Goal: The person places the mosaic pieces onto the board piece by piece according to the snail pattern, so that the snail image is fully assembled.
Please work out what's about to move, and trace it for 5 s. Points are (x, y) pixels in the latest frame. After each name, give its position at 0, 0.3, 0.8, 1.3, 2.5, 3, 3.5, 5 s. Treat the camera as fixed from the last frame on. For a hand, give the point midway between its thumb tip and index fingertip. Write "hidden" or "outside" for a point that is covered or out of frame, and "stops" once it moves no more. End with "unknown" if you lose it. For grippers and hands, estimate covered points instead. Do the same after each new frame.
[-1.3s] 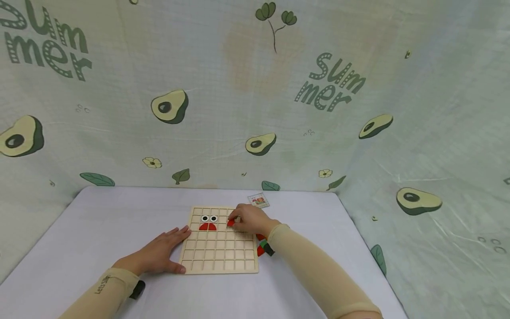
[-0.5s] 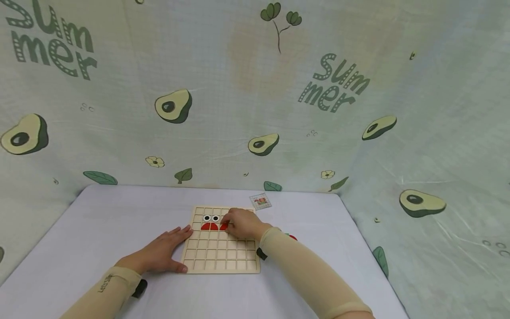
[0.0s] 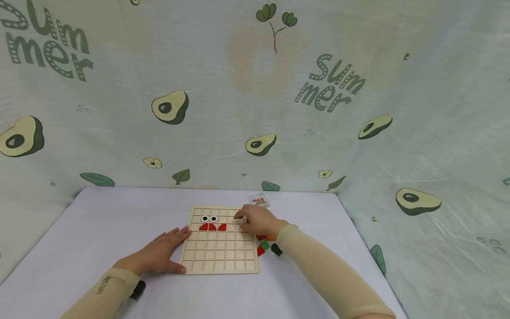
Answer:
orange square tile: hidden (277, 237) (277, 237) (277, 238) (275, 233) (275, 233) (277, 228) (231, 227)
right hand: (238, 226) (264, 227) (278, 242) (278, 242) (275, 237) (275, 237) (276, 231) (229, 230)

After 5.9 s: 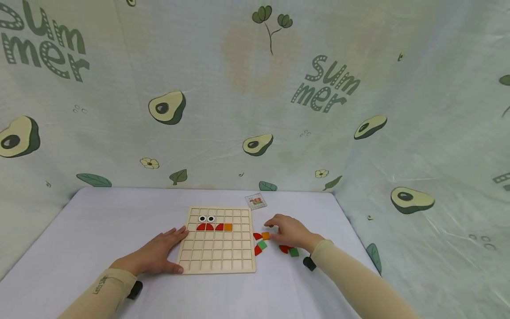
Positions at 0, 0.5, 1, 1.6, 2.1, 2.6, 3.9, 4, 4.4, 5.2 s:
red quarter-circle tile: hidden hidden (289, 238) (290, 233) (289, 231) (288, 231) (255, 222) (249, 223) (241, 225) (237, 226)
right hand: (268, 235) (272, 238) (289, 239) (289, 236) (287, 236) (287, 236) (253, 227) (246, 228) (239, 229) (236, 230)

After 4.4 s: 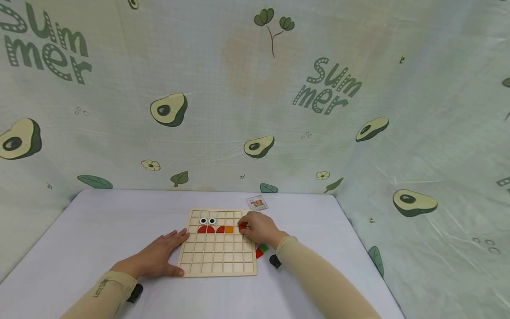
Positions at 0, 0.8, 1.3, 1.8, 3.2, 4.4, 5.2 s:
green square tile: hidden hidden hidden hidden (283, 238) (278, 234) (237, 229)
right hand: (240, 232) (238, 232) (242, 231) (263, 234) (283, 243) (279, 238) (237, 232)

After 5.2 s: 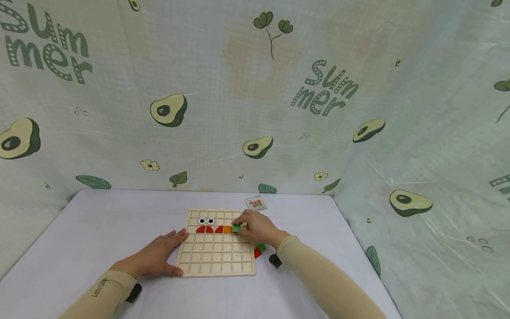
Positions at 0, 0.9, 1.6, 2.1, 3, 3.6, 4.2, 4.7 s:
green square tile: (236, 229) (211, 236) stops
right hand: (236, 231) (209, 239) (207, 241) (220, 241) (274, 245) (284, 253) (279, 251) (279, 251)

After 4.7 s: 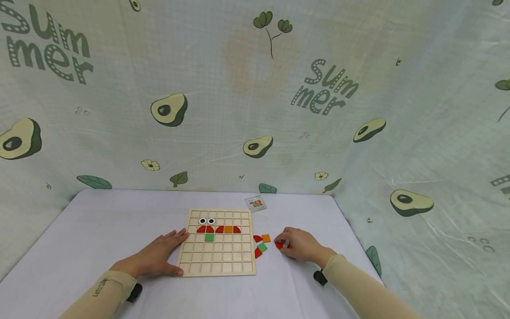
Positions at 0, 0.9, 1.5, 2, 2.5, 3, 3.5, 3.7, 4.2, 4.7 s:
red quarter-circle tile: (280, 245) (280, 240) (273, 235) (238, 232) (220, 236) stops
right hand: (280, 251) (280, 246) (273, 240) (237, 236) (219, 239) (218, 239) (219, 239) (226, 237) (266, 241) (269, 241)

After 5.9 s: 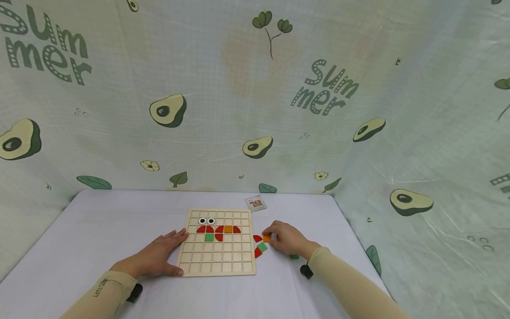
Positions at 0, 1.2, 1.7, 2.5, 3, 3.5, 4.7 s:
orange square tile: (267, 238) (270, 237) (271, 236) (233, 234) (228, 238) stops
right hand: (267, 242) (271, 240) (271, 239) (233, 237) (228, 240) (232, 240) (257, 239)

